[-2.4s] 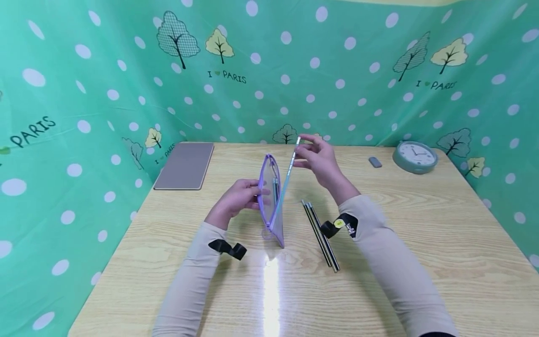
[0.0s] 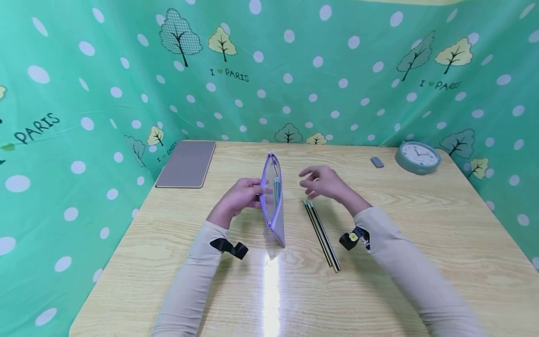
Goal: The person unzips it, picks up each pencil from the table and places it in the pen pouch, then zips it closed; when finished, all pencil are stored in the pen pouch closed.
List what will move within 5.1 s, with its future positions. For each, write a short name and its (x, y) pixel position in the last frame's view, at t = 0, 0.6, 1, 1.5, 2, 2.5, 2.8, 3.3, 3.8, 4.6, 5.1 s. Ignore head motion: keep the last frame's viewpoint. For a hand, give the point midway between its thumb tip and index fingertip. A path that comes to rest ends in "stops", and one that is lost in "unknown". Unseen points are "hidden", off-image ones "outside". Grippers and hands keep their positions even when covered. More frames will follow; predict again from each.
dark blue pencil: (324, 235) (324, 235) (327, 235) (318, 202) (305, 186) (286, 181) (285, 184) (282, 189) hidden hidden hidden
yellow pencil: (321, 237) (321, 237) (321, 237) (321, 237) (321, 237) (321, 237) (321, 237) (321, 237) (321, 237) (321, 237) (323, 217)
right hand: (298, 181) (310, 207) (309, 206) (317, 169) (312, 151) (297, 147) (293, 150) (280, 162) (286, 168) (305, 210) (313, 184)

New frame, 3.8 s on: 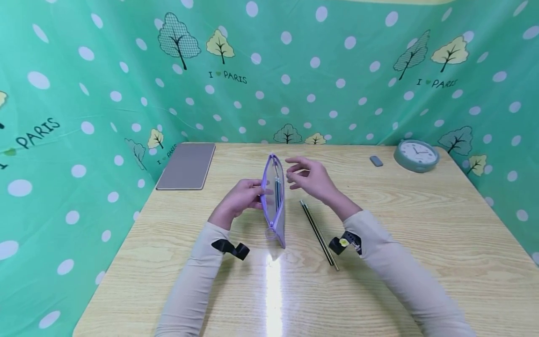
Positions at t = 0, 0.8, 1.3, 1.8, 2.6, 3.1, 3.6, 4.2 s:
yellow pencil: (320, 236) (320, 236) (323, 216) (315, 181) (286, 178) (285, 183) (282, 187) hidden
right hand: (285, 168) (305, 209) (312, 184) (321, 148) (294, 144) (289, 152) (281, 158) (300, 178)

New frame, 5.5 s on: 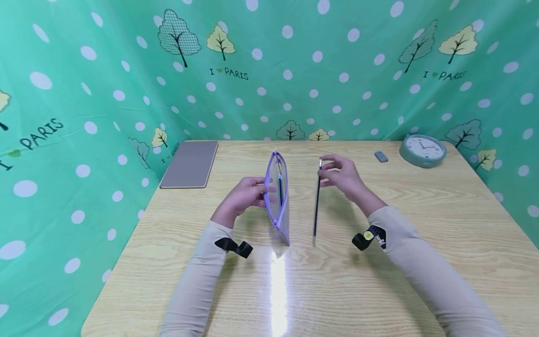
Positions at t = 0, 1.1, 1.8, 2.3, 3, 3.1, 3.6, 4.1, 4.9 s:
clear pen pouch with purple zipper: (278, 198) (278, 197) (278, 197) (278, 198) (277, 196) (278, 196) (292, 189) (301, 185) (304, 190)
black pencil: (318, 198) (289, 178) (285, 183) (278, 189) hidden hidden hidden hidden hidden
left hand: (268, 186) (269, 186) (270, 187) (270, 187) (270, 187) (270, 187) (279, 194) (290, 196) (283, 181)
right hand: (318, 166) (298, 144) (286, 154) (283, 158) (266, 236) (265, 233) (277, 208) (284, 184) (302, 174)

